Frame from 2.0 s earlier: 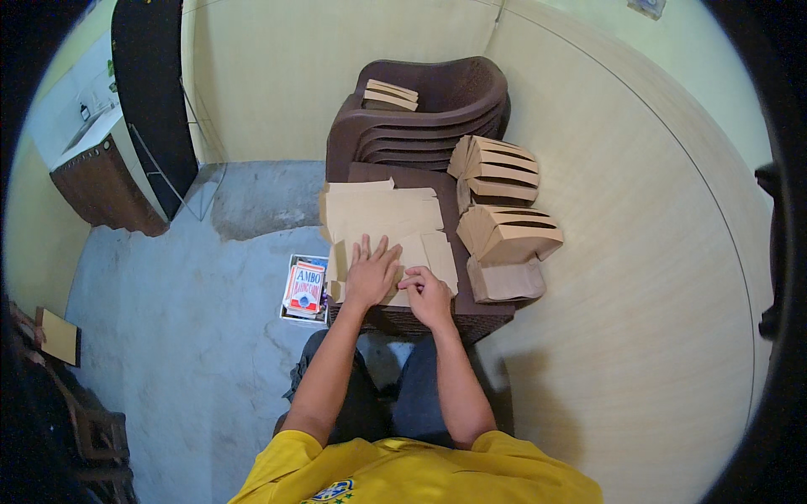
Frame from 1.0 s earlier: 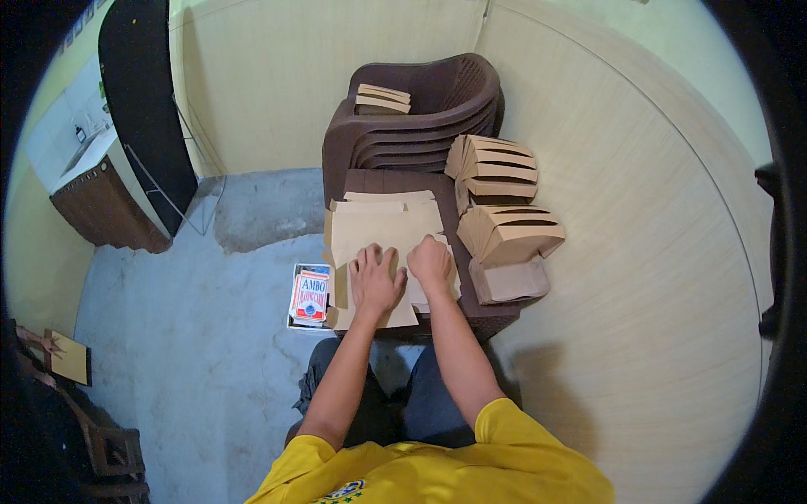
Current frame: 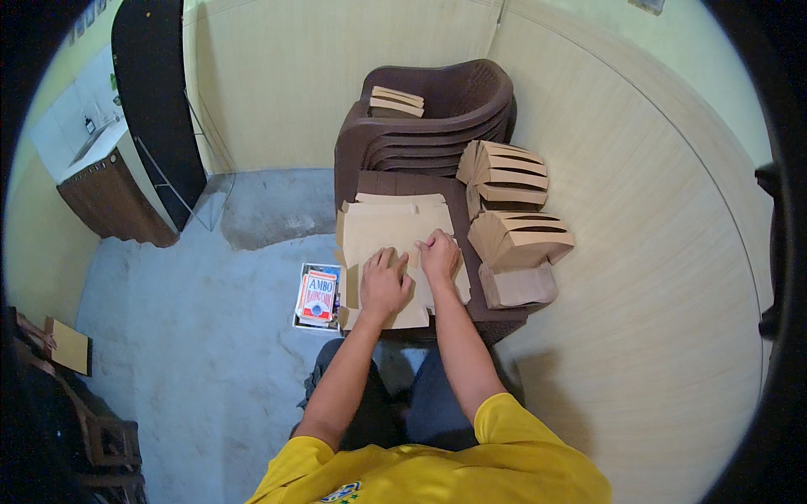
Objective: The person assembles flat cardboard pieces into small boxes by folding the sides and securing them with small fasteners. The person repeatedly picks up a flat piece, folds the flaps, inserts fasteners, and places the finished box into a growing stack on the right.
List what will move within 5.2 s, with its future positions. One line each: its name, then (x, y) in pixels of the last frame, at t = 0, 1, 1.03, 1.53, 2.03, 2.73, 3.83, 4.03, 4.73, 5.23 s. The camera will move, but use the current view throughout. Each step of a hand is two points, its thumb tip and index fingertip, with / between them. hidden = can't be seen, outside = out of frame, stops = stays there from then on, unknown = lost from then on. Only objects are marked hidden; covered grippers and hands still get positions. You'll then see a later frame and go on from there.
left hand: (405, 274)/(404, 255) (404, 251)/(408, 223) (406, 248)/(409, 221) (407, 252)/(407, 231) (406, 247)/(398, 221) (444, 283)/(417, 278) (416, 298)/(418, 294) (416, 300)/(419, 295) (418, 309)/(420, 301) (422, 310)/(422, 304)
right hand: (418, 246)/(431, 244) (416, 231)/(417, 234) (415, 230)/(416, 234) (412, 232)/(424, 232) (439, 254)/(443, 254) (438, 298)/(445, 288) (420, 299)/(431, 286) (422, 302)/(429, 292) (423, 303)/(430, 296) (426, 305)/(428, 299)

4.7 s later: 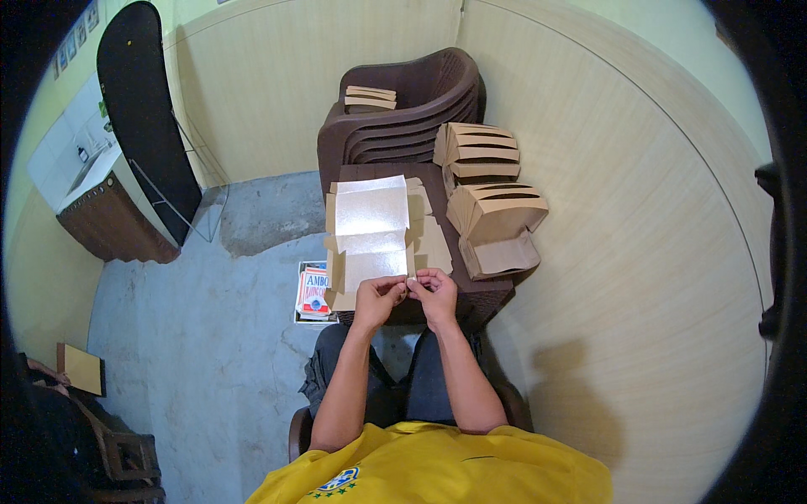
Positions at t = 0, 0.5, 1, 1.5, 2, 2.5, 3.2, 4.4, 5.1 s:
brown cardboard box blank: (372, 243) (372, 244) (361, 251) (360, 245) (360, 242) (370, 230) (381, 222) (383, 229) (380, 234)
left hand: (404, 286)/(406, 279) (408, 287)/(408, 281) (399, 280)/(395, 273) (336, 283)/(335, 269) (382, 270)/(380, 266) (380, 288)/(356, 267) (393, 288)/(373, 266) (392, 286)/(371, 273) (397, 302)/(378, 289)
right hand: (408, 280)/(415, 273) (411, 283)/(414, 276) (403, 285)/(405, 275) (415, 260)/(422, 246) (406, 286)/(406, 273) (393, 284)/(393, 276) (404, 287)/(401, 279) (401, 286)/(398, 281) (397, 297)/(402, 292)

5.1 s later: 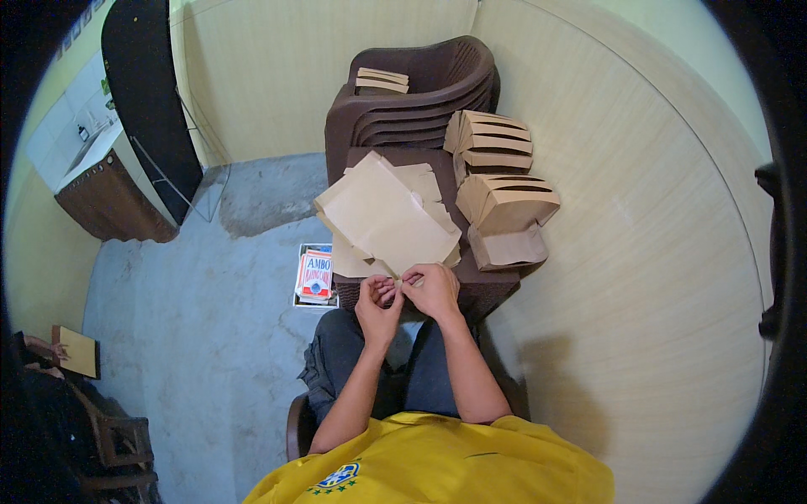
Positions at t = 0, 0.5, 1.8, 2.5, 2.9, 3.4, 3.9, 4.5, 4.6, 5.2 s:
brown cardboard box blank: (388, 219) (434, 233) (423, 235) (388, 256) (385, 255) (378, 255) (376, 262) (373, 276) stops
left hand: (402, 289)/(383, 275) (399, 296)/(382, 280) (375, 295)/(369, 279) (429, 277)/(424, 266) (421, 249)/(413, 254) (421, 266)/(423, 266) stops
right hand: (403, 284)/(408, 279) (398, 291)/(402, 290) (460, 248)/(469, 250) (425, 262)/(429, 257) (434, 276)/(433, 259) (430, 267)/(433, 258) (429, 267)/(435, 256) (432, 266)/(437, 256) (431, 267)/(435, 256) (424, 263)/(428, 255)

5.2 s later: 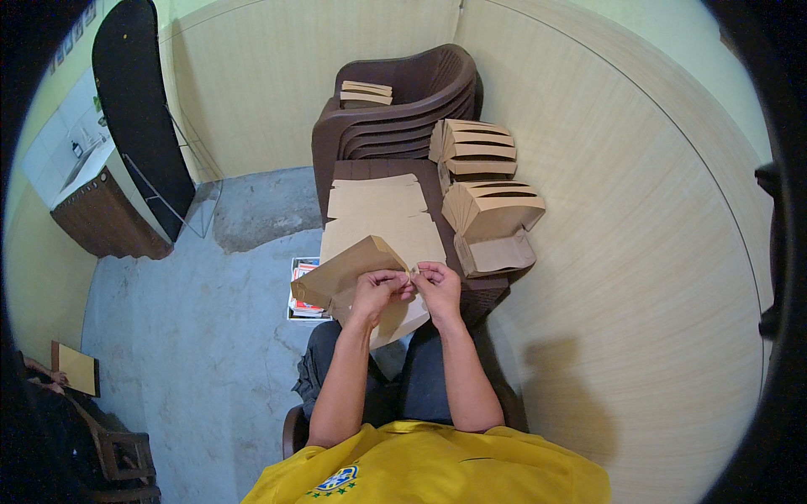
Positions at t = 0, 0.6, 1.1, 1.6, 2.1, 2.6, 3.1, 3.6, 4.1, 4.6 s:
brown cardboard box blank: (357, 285) (358, 277) (387, 271) (389, 252) (414, 255) (416, 248) (420, 249) (424, 252) (434, 262) (432, 259)
left hand: (404, 275)/(408, 275) (406, 273)/(406, 269) (404, 279)/(400, 269) (359, 288)/(348, 269) (368, 293)/(361, 265) (369, 272)/(369, 266) (385, 288)/(373, 265) (379, 277)/(371, 267) (379, 276)/(370, 264) (381, 279)/(379, 267)
right hand: (412, 273)/(416, 265) (412, 273)/(410, 273) (429, 272)/(430, 268) (415, 266)/(423, 259) (355, 259)/(365, 261) (377, 270)/(375, 263) (378, 267)/(377, 264) (391, 273)/(386, 266) (397, 280)/(393, 272) (390, 281)/(389, 273)

